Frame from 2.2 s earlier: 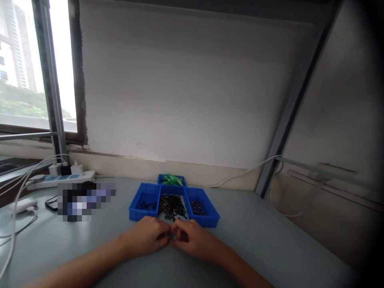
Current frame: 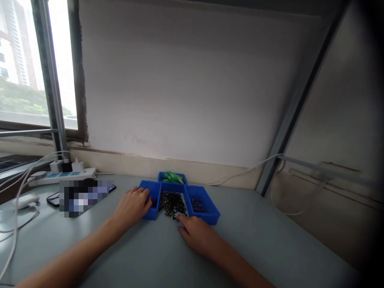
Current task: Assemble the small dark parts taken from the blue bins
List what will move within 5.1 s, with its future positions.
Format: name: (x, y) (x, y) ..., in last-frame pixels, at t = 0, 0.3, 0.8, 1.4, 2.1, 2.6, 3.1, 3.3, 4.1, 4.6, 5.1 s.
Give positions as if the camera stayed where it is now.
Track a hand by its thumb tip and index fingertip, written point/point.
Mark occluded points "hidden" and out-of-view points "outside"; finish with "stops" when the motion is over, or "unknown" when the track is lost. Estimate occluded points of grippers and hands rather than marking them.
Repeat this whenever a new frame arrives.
small black screw: hidden (176, 222) (174, 227) (177, 224) (176, 220) (171, 233) (169, 237) (170, 237) (170, 234) stops
left hand: (150, 198)/(147, 202) (165, 229)/(163, 233) (158, 276)/(173, 251) (162, 237)/(165, 237) (161, 236)/(161, 239) (164, 239)/(165, 238) (164, 239)/(164, 241) (163, 238)/(164, 242) (163, 236)/(162, 239) stops
right hand: (180, 226)/(177, 223) (181, 227)/(178, 226) (178, 230)/(175, 232) (179, 225)/(175, 226) (181, 223)/(176, 226) (179, 232)/(174, 233) (177, 237)/(174, 239) (176, 237)/(173, 240) (186, 233)/(179, 222) (180, 229)/(176, 220) (177, 231)/(174, 220)

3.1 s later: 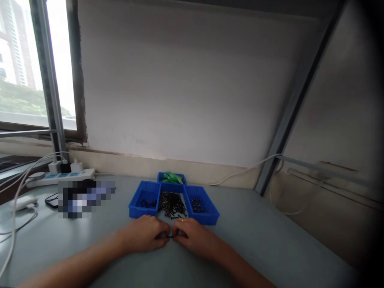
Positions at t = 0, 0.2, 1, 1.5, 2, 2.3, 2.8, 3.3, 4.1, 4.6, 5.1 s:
left hand: (164, 238)/(164, 241) (163, 238)/(164, 242) (163, 236)/(162, 239) (163, 236)/(162, 240) (163, 236)/(163, 239) (163, 236)/(161, 240) (163, 235)/(162, 238) (166, 233)/(165, 237) stops
right hand: (176, 237)/(174, 239) (176, 237)/(173, 239) (186, 233)/(179, 222) (180, 229)/(176, 220) (177, 231)/(174, 220) (183, 237)/(180, 220) (182, 234)/(178, 221) (177, 234)/(176, 239) (176, 235)/(174, 241) (178, 242)/(173, 237) (178, 231)/(174, 234)

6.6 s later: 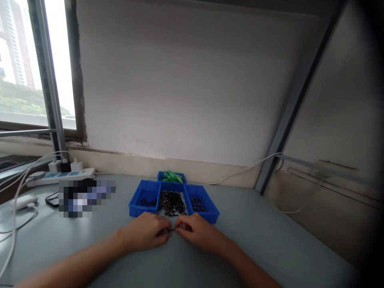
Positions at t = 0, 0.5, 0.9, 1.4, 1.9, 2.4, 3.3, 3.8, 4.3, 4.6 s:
right hand: (178, 230)/(176, 234) (179, 237)/(178, 242) (179, 235)/(177, 238) (175, 233)/(173, 235) (177, 231)/(176, 237) (175, 233)/(172, 239) (176, 231)/(178, 237) (178, 234)/(178, 241) (177, 235)/(175, 240) (175, 235)/(173, 236)

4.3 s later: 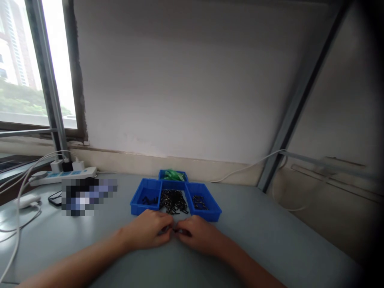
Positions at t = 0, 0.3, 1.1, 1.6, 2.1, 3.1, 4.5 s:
right hand: (179, 234)/(177, 238) (176, 234)/(175, 234) (180, 230)/(176, 232) (179, 235)/(177, 237) (178, 230)/(176, 230) (181, 232)/(176, 233) (176, 231)/(174, 229)

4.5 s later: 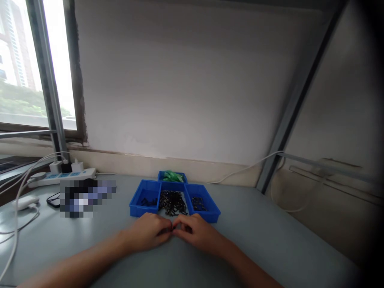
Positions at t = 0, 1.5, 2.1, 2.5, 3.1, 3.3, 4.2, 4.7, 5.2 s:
small black screw: hidden (173, 218) (171, 224) (170, 228) (170, 224) (171, 224) (175, 225) (174, 229) (174, 231)
left hand: (170, 234)/(168, 239) (153, 199)/(150, 203) (165, 234)/(165, 235) (165, 233)/(164, 231) (168, 227)/(169, 229) (170, 225)/(170, 225) (171, 224)/(175, 225) (168, 234)/(168, 236) (169, 237)/(166, 240)
right hand: (175, 233)/(173, 232) (179, 229)/(171, 222) (179, 233)/(171, 228) (178, 235)/(171, 233) (178, 241)/(168, 239) (178, 245)/(165, 236) (177, 228)/(178, 235) (180, 229)/(178, 233) (178, 231)/(180, 237)

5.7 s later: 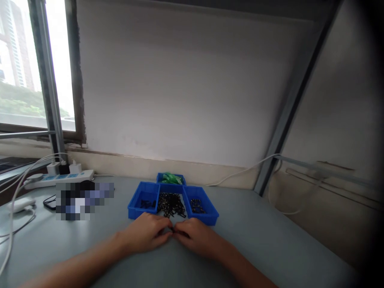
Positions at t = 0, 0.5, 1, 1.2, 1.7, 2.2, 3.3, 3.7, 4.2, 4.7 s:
left hand: (169, 233)/(171, 232) (168, 233)/(170, 234) (166, 239)/(166, 241) (166, 237)/(165, 239) (168, 230)/(166, 232) (170, 233)/(172, 232) (167, 229)/(166, 233) (168, 229)/(167, 231) (168, 234)/(170, 236) (166, 233)/(167, 235)
right hand: (175, 234)/(176, 241) (176, 233)/(174, 240) (176, 234)/(177, 240) (177, 233)/(178, 238) (176, 230)/(178, 237) (177, 230)/(176, 238) (177, 228)/(175, 228) (177, 229)/(177, 233) stops

